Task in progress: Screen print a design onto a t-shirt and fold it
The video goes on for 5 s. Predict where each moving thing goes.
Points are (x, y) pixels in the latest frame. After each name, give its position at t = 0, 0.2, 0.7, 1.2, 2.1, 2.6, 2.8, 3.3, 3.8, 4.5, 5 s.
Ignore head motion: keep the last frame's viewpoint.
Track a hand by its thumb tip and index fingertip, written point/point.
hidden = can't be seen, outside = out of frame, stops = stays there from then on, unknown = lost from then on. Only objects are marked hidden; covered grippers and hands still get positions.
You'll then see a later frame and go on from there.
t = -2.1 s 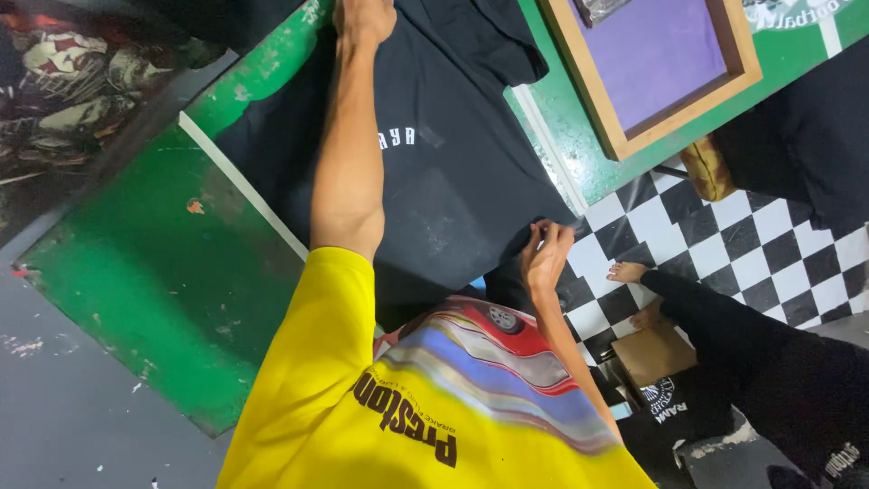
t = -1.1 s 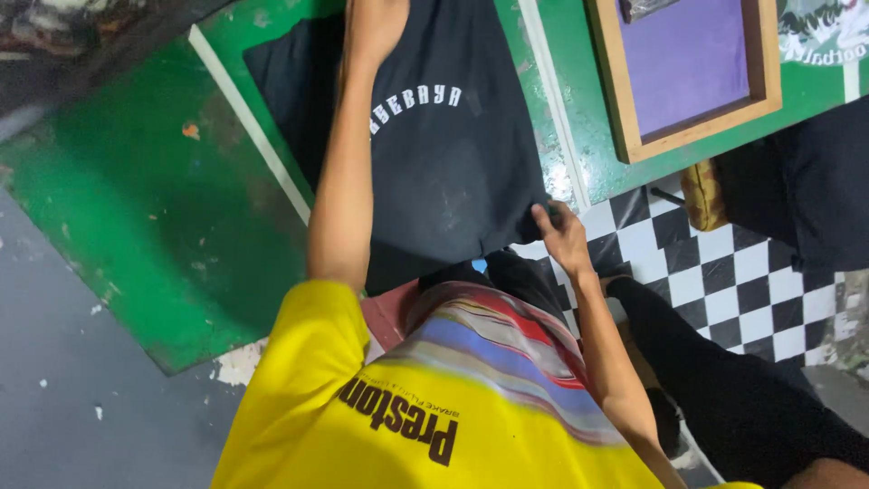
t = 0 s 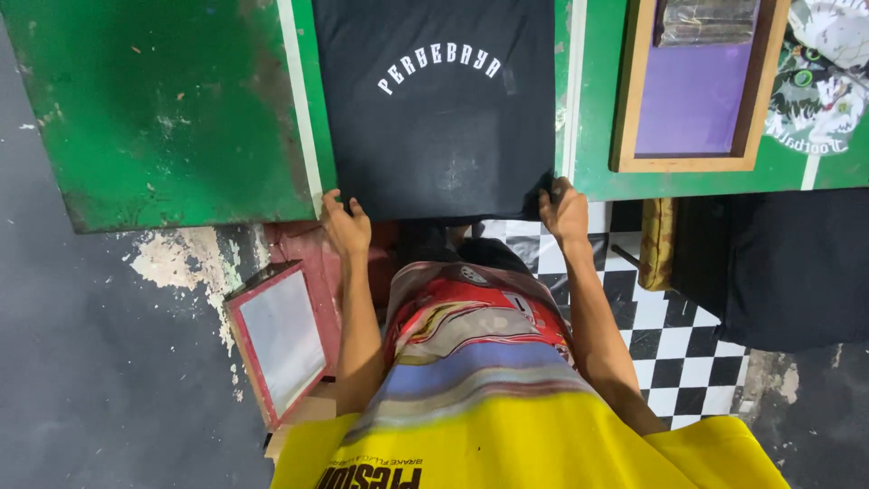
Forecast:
black t-shirt with white lettering: (440, 88) (439, 83) (435, 58) stops
wooden printing screen with purple mesh: (699, 52) (699, 52) (699, 52) (699, 52) (699, 52) (699, 52) (715, 49) (677, 71) (595, 91) (432, 84) (432, 68)
metal squeegee with yellow blade: (706, 18) (706, 18) (706, 18) (706, 18) (706, 18) (706, 18) (706, 18) (706, 18) (611, 38) (431, 35) (432, 29)
left hand: (351, 201)/(337, 194) (356, 189)/(332, 169) (386, 72)/(370, 40) (383, 32)/outside (552, 93)/(551, 88) (654, 84)/(644, 79) (645, 71)/(638, 43) (608, 85)/(586, 66) (524, 108)/(505, 86) (381, 96)/(361, 78) (414, 80)/(439, 14)
right hand: (541, 193)/(553, 192) (534, 188)/(564, 177) (462, 73)/(496, 31) (461, 38)/outside (656, 93)/(654, 101) (772, 85)/(779, 80) (748, 82)/(766, 73) (720, 99)/(745, 75) (649, 118)/(663, 106) (493, 95)/(511, 79) (494, 84)/(502, 61)

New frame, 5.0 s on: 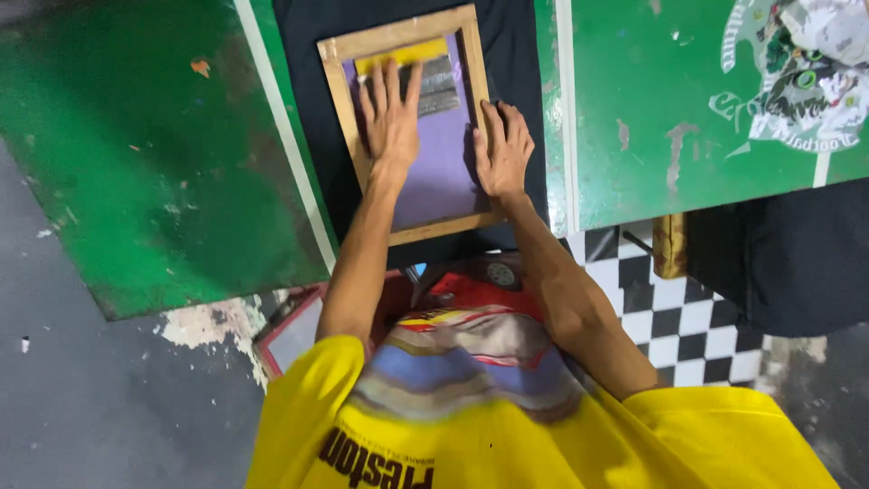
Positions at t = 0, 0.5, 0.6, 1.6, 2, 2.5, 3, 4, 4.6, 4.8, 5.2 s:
metal squeegee with yellow blade: (407, 80) (396, 74) (394, 72) (426, 214) (402, 108) (405, 124) (420, 190) (426, 219) (394, 79) (410, 155) (419, 187)
left hand: (397, 124)/(412, 59) (399, 102)/(395, 55) (400, 98)/(396, 56) (424, 224)/(425, 192) (403, 135)/(402, 95) (403, 137)/(403, 102) (425, 206)/(422, 193) (429, 233)/(424, 204) (396, 107)/(391, 60) (413, 174)/(410, 135) (424, 204)/(421, 173)

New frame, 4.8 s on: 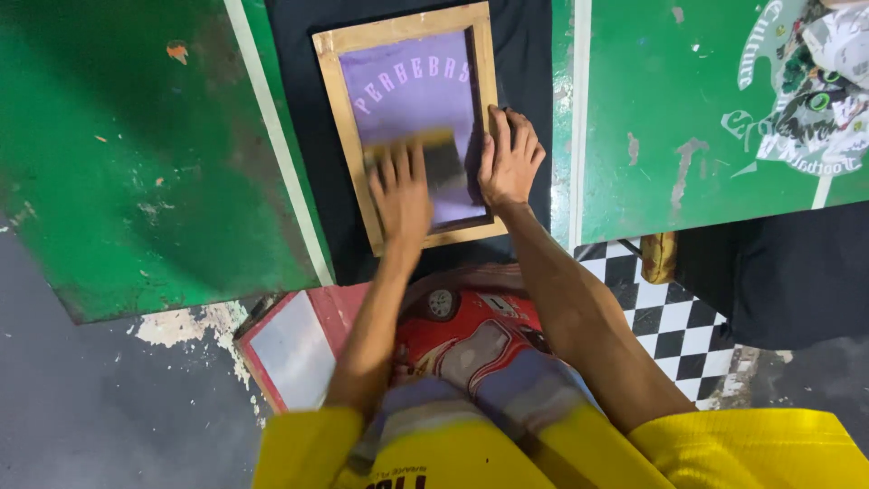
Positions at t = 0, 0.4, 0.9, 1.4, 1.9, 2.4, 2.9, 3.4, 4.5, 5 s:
wooden printing screen with purple mesh: (411, 126) (414, 123) (415, 129) (415, 123) (415, 125) (414, 125) (418, 131) (422, 119) (426, 142) (424, 142)
metal squeegee with yellow blade: (414, 163) (421, 198) (406, 105) (420, 193) (414, 84) (415, 87) (415, 94) stops
left hand: (416, 181)/(414, 142) (426, 215)/(424, 181) (406, 136)/(405, 81) (423, 218)/(425, 184) (414, 123)/(412, 65) (421, 157)/(422, 76) (436, 242)/(415, 214) (412, 239)/(417, 217) (411, 242)/(402, 217) (406, 245)/(400, 223)
right hand: (490, 136)/(494, 108) (490, 139)/(494, 110) (492, 136)/(496, 109) (489, 139)/(494, 110) (490, 137)/(496, 108) (490, 137)/(497, 108) (473, 209)/(492, 156) (492, 226)/(490, 207) (491, 251)/(494, 226) (493, 252)/(497, 227)

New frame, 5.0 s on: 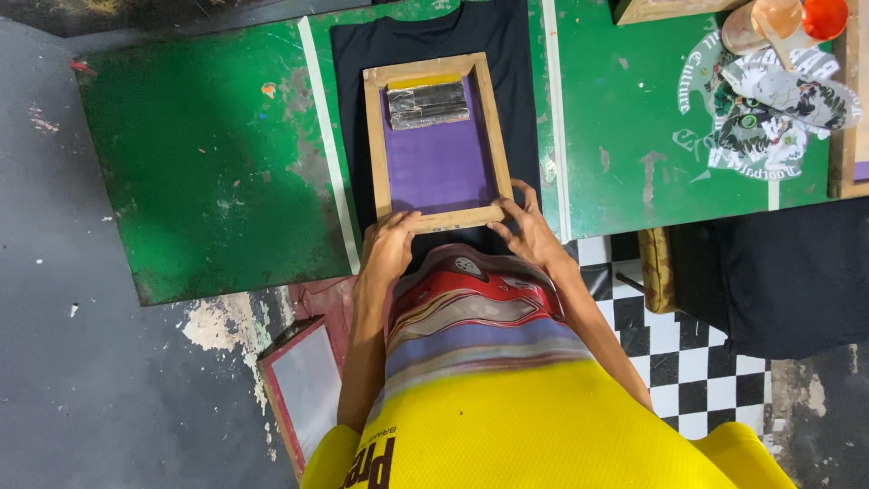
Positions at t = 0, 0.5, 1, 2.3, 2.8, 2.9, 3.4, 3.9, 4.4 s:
metal squeegee with yellow blade: (428, 102) (428, 102) (428, 102) (441, 213) (427, 99) (427, 101) (437, 207) (427, 105) (439, 211)
left hand: (420, 230)/(416, 214) (428, 239)/(425, 226) (435, 196)/(437, 166) (449, 243)/(448, 207) (433, 125)/(436, 92) (432, 129)/(436, 94) (447, 228)/(445, 199) (433, 133)/(437, 92) (445, 235)/(445, 205)
right hand: (490, 224)/(493, 204) (489, 238)/(488, 218) (489, 188)/(500, 197) (490, 171)/(488, 150) stops

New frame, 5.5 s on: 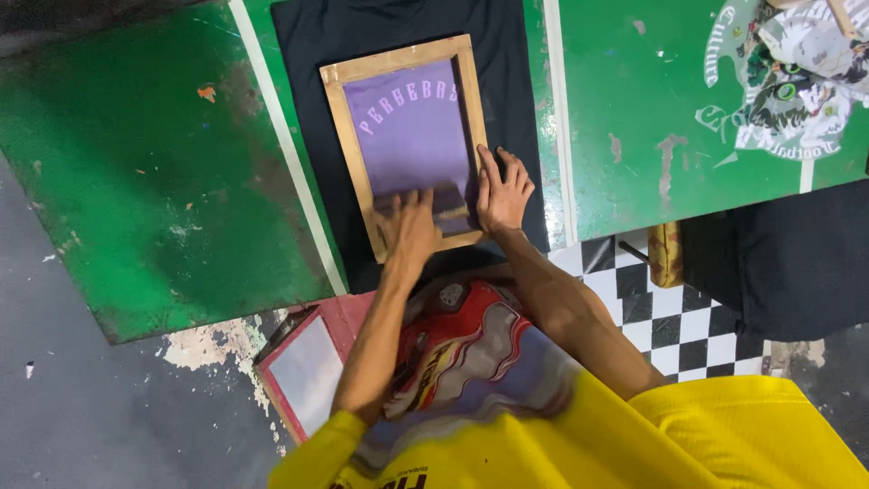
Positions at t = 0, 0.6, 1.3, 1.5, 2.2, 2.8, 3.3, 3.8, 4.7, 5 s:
metal squeegee with yellow blade: (421, 205) (409, 142) (407, 110) stops
left hand: (434, 224)/(428, 186) (424, 169)/(417, 122) (420, 142)/(416, 94) (416, 141)/(413, 85) (416, 230)/(409, 208) (426, 252)/(416, 231) (419, 252)/(415, 231) (419, 249)/(413, 232) (421, 249)/(411, 231) (416, 248)/(413, 222)
right hand: (484, 173)/(481, 147) (485, 172)/(481, 146) (483, 174)/(480, 148) (485, 173)/(482, 148) (483, 173)/(480, 147) (477, 253)/(476, 207) (489, 243)/(486, 217) (488, 245)/(486, 221) (484, 244)/(479, 224) (487, 218)/(485, 207)

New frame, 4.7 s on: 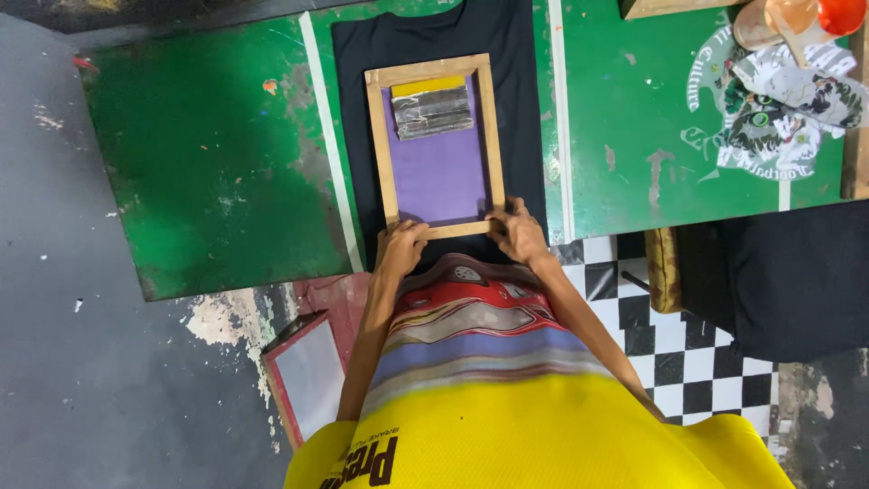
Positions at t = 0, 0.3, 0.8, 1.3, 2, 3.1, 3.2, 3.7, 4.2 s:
metal squeegee with yellow blade: (432, 107) (432, 107) (429, 106) (438, 97) (453, 221) (447, 195) (447, 206) (441, 97) (448, 199)
left hand: (433, 240)/(425, 223) (429, 239)/(427, 216) (422, 149)/(436, 100) (440, 135)/(441, 85) (455, 242)/(459, 208) (452, 215)/(454, 185) (453, 227)/(455, 198) (445, 114)/(451, 86) (455, 217)/(457, 186)
right hand: (490, 236)/(487, 218) (494, 213)/(493, 204) (481, 164)/(487, 141) (494, 162)/(491, 141) (495, 159)/(494, 137) stops

